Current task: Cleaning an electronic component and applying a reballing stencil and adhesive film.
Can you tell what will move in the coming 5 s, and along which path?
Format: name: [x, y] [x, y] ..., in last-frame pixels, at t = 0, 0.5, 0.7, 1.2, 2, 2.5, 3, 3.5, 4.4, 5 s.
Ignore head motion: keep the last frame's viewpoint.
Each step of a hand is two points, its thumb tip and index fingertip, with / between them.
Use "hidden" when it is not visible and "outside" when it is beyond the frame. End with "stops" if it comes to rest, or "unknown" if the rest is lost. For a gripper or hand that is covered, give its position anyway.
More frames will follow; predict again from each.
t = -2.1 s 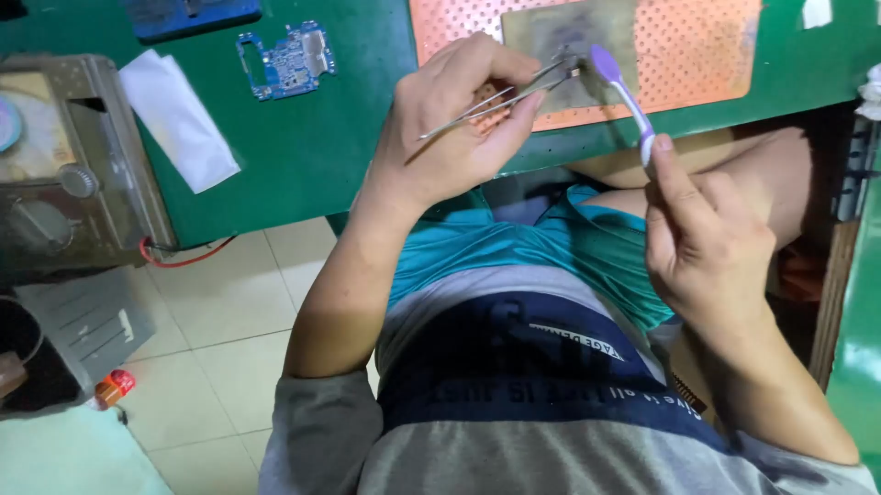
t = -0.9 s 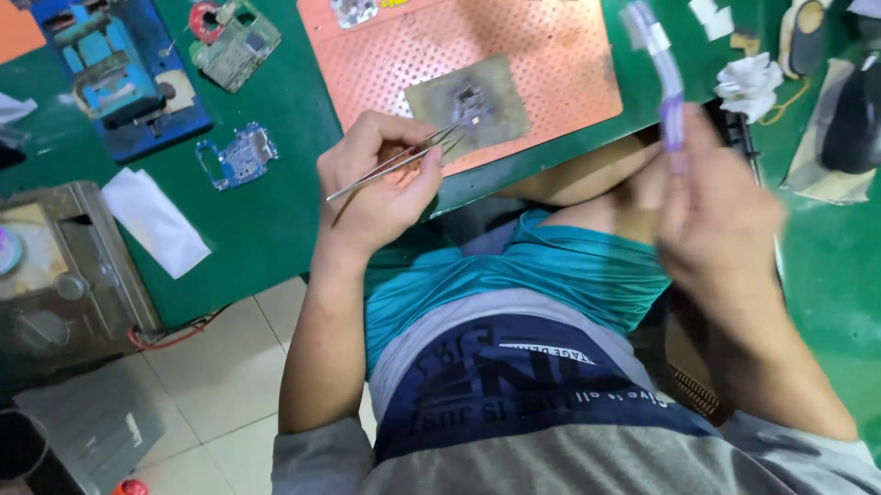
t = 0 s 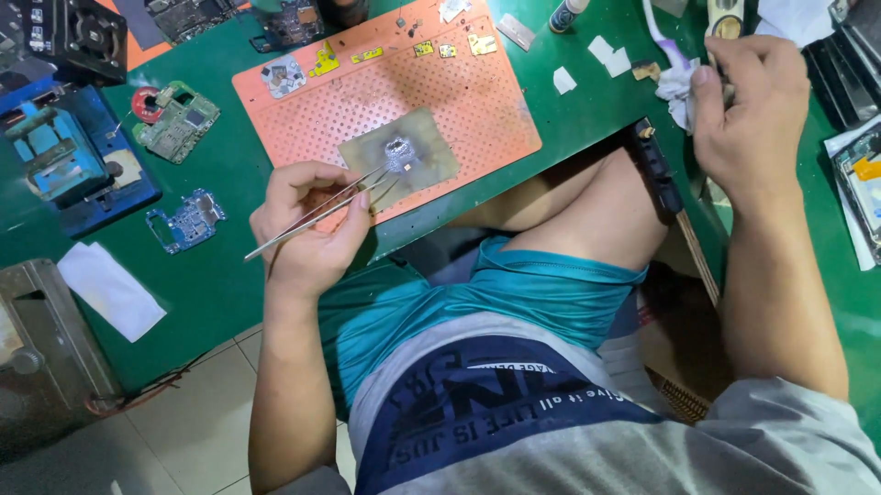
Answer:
metal tweezers: [319, 212] [308, 226] [295, 245] [482, 245] [461, 289] [496, 251] [500, 245] [541, 242] [482, 246] [454, 261]
crumpled white tissue: [677, 91] [711, 79] [700, 95] [441, 228] [435, 264] [293, 264] [303, 276] [424, 214] [310, 253] [357, 237]
left hand: [365, 196]/[340, 176] [359, 202]/[320, 179] [345, 208]/[305, 197] [432, 260]/[413, 247] [413, 295]/[402, 292] [282, 304]/[238, 249] [292, 296]/[288, 270] [420, 228]/[422, 220] [299, 277]/[291, 261] [339, 267]/[350, 252]
right hand: [700, 76]/[702, 45] [737, 70]/[741, 53] [731, 83]/[735, 65] [482, 292]/[440, 224] [525, 285]/[461, 258] [513, 288]/[498, 255] [514, 295]/[494, 261] [544, 275]/[554, 216] [500, 256]/[484, 244] [466, 272]/[458, 251]

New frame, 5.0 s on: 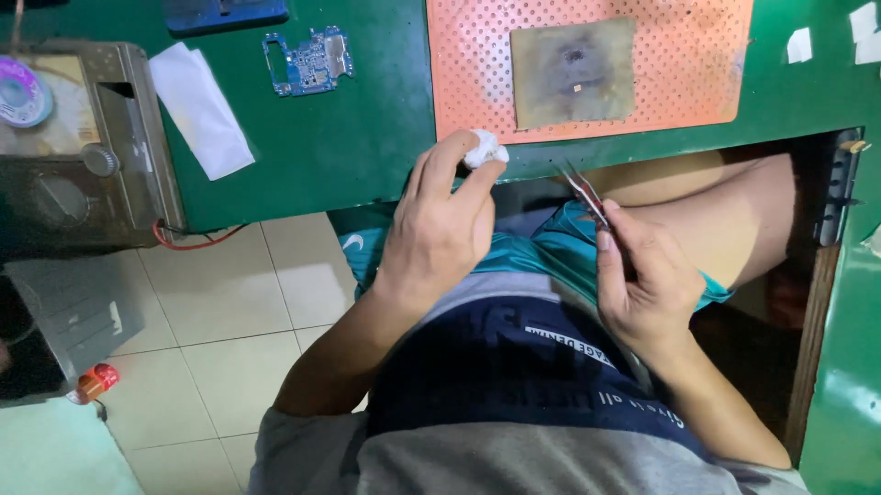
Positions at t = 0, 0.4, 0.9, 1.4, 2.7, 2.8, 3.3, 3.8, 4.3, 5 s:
metal tweezers: [600, 216] [541, 195] [523, 183] [553, 210] [679, 232] [683, 231] [670, 248] [667, 241] [779, 267] [647, 145]
crumpled white tissue: [485, 150] [493, 149] [502, 149] [498, 160] [619, 61] [612, 58] [633, 77] [622, 76] [588, 46] [563, 37]
left hand: [479, 177]/[500, 164] [495, 181]/[501, 171] [497, 170]/[504, 170] [493, 185]/[499, 185] [610, 62]/[612, 51] [606, 57]/[600, 56] [630, 75]/[622, 71] [592, 91]/[621, 82] [571, 55]/[581, 37] [557, 36]/[556, 40]
right hand: [608, 233]/[612, 207] [553, 219]/[543, 189] [559, 227]/[532, 190] [557, 226]/[552, 178] [695, 244]/[678, 208] [700, 240]/[684, 207] [682, 260]/[654, 235] [676, 261]/[663, 235] [766, 302]/[756, 278] [645, 168]/[642, 141]

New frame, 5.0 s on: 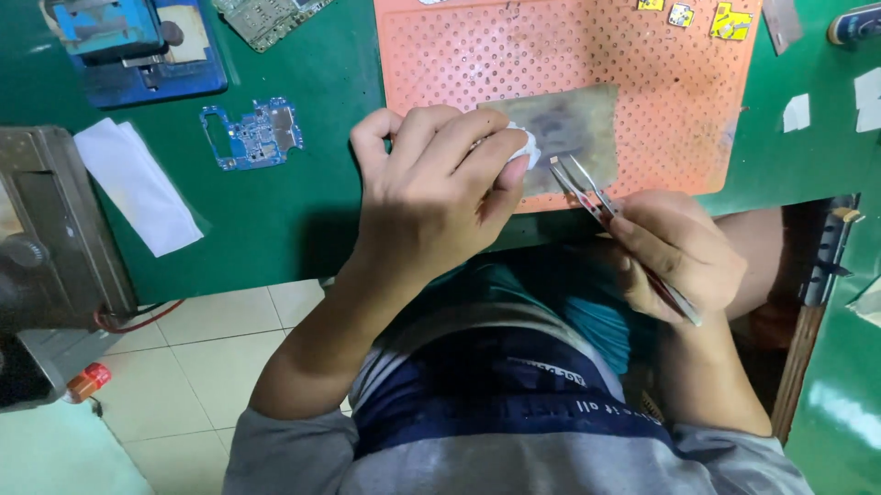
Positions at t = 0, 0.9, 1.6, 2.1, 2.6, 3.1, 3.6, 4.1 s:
metal tweezers: [622, 234] [623, 232] [659, 218] [646, 205] [647, 176] [610, 109] [616, 110] [621, 172]
crumpled white tissue: [524, 146] [521, 144] [541, 158] [570, 158] [349, 225] [329, 221] [324, 228] [335, 223]
left hand: [517, 147]/[517, 145] [515, 143]/[513, 140] [536, 160]/[536, 155] [553, 184]/[576, 156] [343, 221]/[333, 213] [324, 218]/[322, 212] [315, 221]/[312, 219] [325, 220]/[324, 216]
right hand: [619, 260]/[617, 227] [616, 251]/[604, 225] [664, 239]/[660, 205] [680, 251]/[674, 215] [599, 227]/[616, 212] [554, 157]/[552, 180] [535, 194]/[539, 173] [532, 218]/[547, 238]

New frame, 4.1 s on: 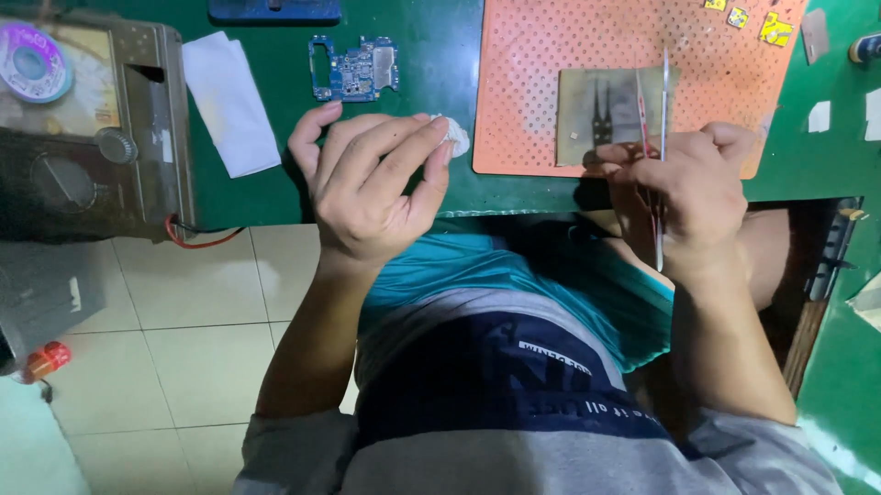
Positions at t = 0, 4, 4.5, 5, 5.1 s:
metal tweezers: [657, 162] [864, 134] stops
left hand: [443, 132]/[444, 128] [609, 235]/[598, 246] [600, 230]/[601, 241] [601, 238]/[604, 246] [601, 241]/[604, 247]

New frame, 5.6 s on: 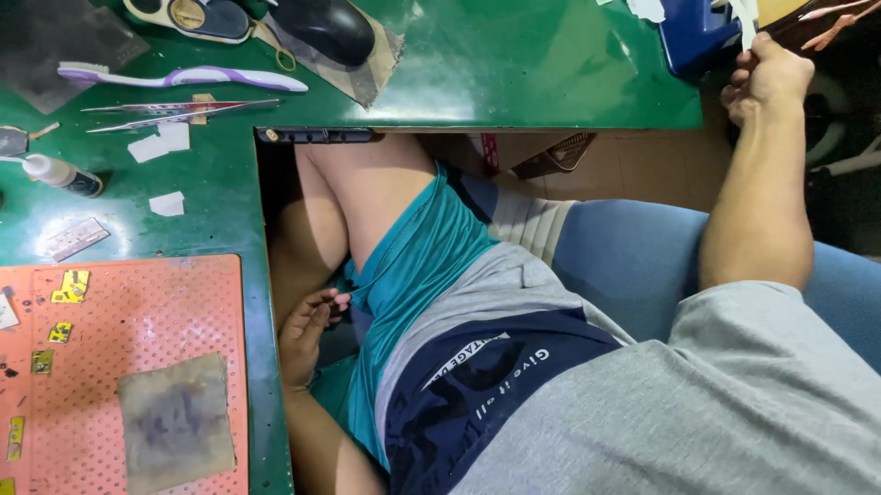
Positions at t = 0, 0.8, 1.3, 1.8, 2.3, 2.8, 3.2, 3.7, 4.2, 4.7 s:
piece of white adhesive tape: [746, 25] [731, 43] [582, 60] [384, 391] [390, 444] outside outside outside outside [254, 452]
left hand: [324, 306]/[334, 292] [321, 305]/[332, 290] [338, 300]/[341, 290] [362, 424]/[370, 413] [368, 441]/[388, 441] [333, 415]/[365, 398] [318, 407]/[335, 390] [317, 413]/[331, 395] [315, 420]/[333, 405] [320, 407]/[324, 395]
right hand: [754, 38]/[755, 41] [716, 61]/[728, 67] [597, 67]/[603, 84] [392, 352]/[396, 359] [408, 426]/[394, 443] [333, 488]/outside outside outside outside [260, 454]/[209, 440]

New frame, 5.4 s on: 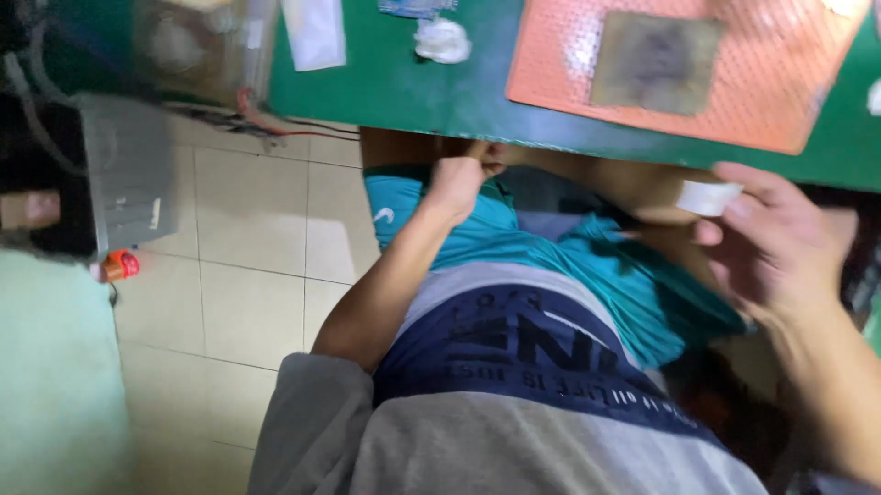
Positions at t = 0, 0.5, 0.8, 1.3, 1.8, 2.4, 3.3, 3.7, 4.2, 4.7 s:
tiny square chip: [708, 199] [633, 227] hidden hidden hidden [751, 175] [659, 243] [670, 290] hidden hidden
piece of white adhesive tape: [708, 198] [635, 223] [637, 227] [630, 234] [729, 195] [755, 174] [663, 240] [673, 285] [692, 301] [685, 300]
drawer with red fragile tape: hidden [522, 155] [522, 155] [522, 155] [520, 155] [511, 206] hidden hidden hidden hidden
left hand: [493, 153]/[498, 140] [568, 252]/[574, 236] [639, 240]/[626, 187] [627, 236]/[605, 176] [563, 205]/[551, 161] [558, 219]/[560, 212] [558, 146]/[555, 102] outside outside outside
right hand: [721, 205]/[721, 171] [655, 231]/[642, 197] [646, 238]/[638, 204] [645, 243]/[643, 207] [758, 201]/[764, 159] [781, 176]/[800, 145] [689, 246]/[699, 200] [689, 288]/[672, 261] [704, 302]/[688, 274] [697, 302]/[680, 276]

